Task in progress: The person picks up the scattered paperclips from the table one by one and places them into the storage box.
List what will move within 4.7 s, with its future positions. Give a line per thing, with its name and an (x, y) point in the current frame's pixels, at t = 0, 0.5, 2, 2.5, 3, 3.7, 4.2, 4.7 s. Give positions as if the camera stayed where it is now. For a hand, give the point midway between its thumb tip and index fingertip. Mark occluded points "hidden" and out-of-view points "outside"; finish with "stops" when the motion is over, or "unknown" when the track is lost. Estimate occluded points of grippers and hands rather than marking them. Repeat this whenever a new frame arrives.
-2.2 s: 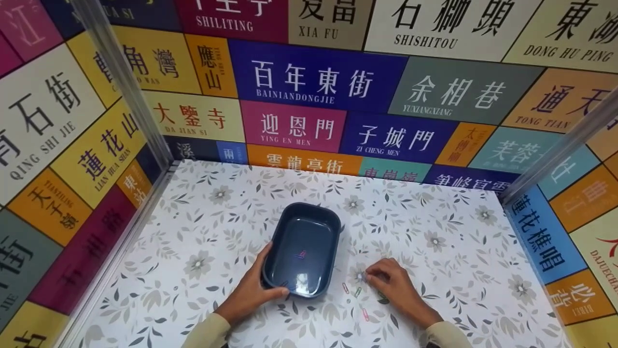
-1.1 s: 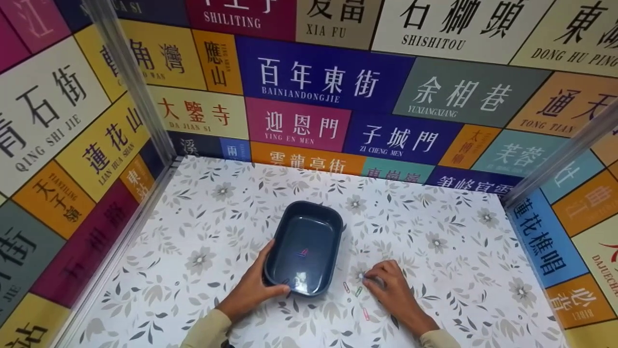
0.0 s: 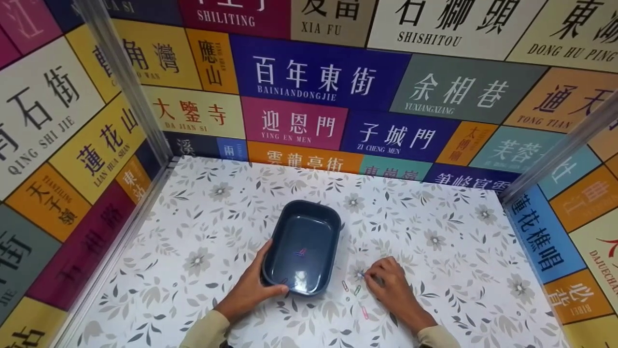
blue paperclip: (360, 274) (361, 272) (343, 256) (332, 253) (325, 254) (313, 255) (305, 262) (301, 267)
right hand: (371, 271) (372, 268) (352, 252) (343, 250) (335, 250) (324, 252) (315, 259) (310, 261)

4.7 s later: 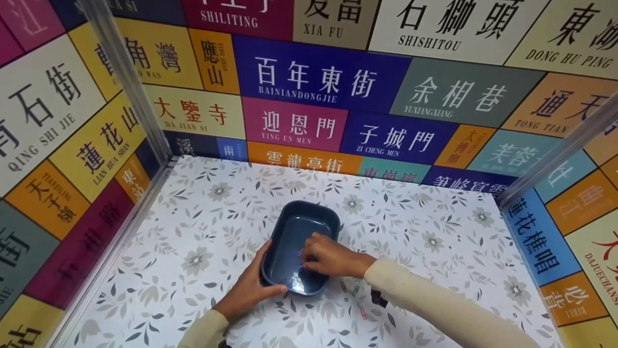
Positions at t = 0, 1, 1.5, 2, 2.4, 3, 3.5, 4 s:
right hand: (309, 262) (308, 255) (323, 243) (340, 240) (354, 241) (375, 247) (386, 255) (387, 265)

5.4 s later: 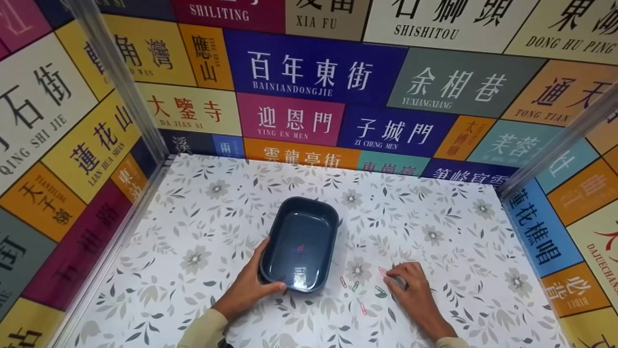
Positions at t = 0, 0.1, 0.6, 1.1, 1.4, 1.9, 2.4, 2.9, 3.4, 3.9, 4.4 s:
pink paperclip: (381, 272) (381, 272) (381, 272) (381, 271) (381, 270) (380, 270) (381, 268) (380, 264) (368, 259) (359, 250) (345, 248)
right hand: (391, 272) (391, 272) (390, 272) (389, 271) (388, 270) (386, 269) (388, 264) (387, 259) (376, 255) (367, 249) (353, 247)

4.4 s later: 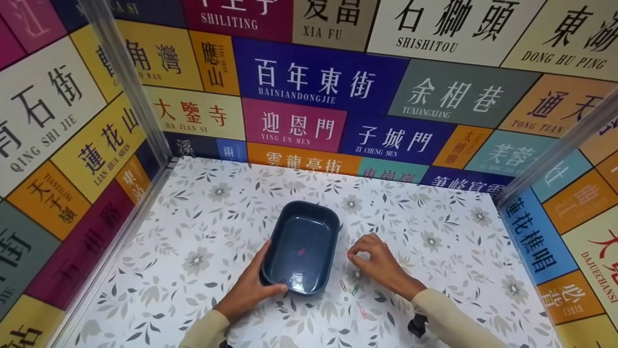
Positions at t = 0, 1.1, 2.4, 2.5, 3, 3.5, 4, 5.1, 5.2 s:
pink paperclip: (346, 252) (325, 245) (307, 244) (306, 245) (298, 249) (290, 257) (293, 263) stops
right hand: (354, 251) (333, 242) (315, 240) (314, 240) (305, 245) (299, 253) (301, 253) (321, 258) (322, 260)

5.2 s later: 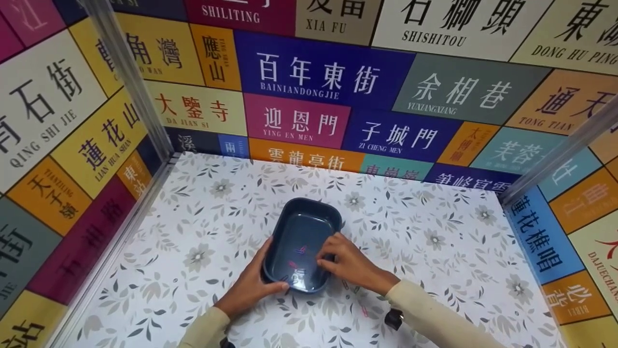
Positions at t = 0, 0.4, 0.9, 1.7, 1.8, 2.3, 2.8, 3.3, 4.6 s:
right hand: (324, 258) (331, 259) (340, 264) (350, 273) (350, 274) (351, 277) stops

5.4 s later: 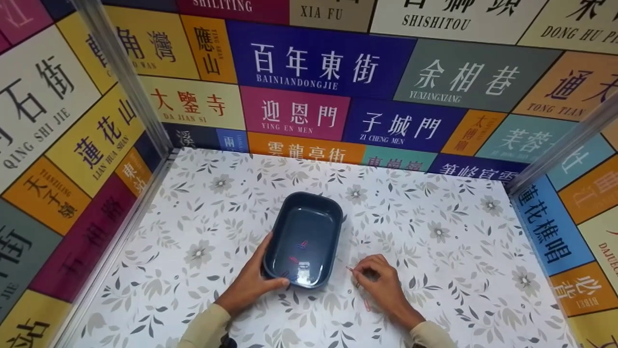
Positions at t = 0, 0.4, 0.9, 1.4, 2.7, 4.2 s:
dark red paperclip: (350, 269) (349, 261) (344, 252) (336, 241) (322, 230) (301, 234)
right hand: (361, 267) (359, 260) (355, 251) (346, 238) (331, 226) (309, 226)

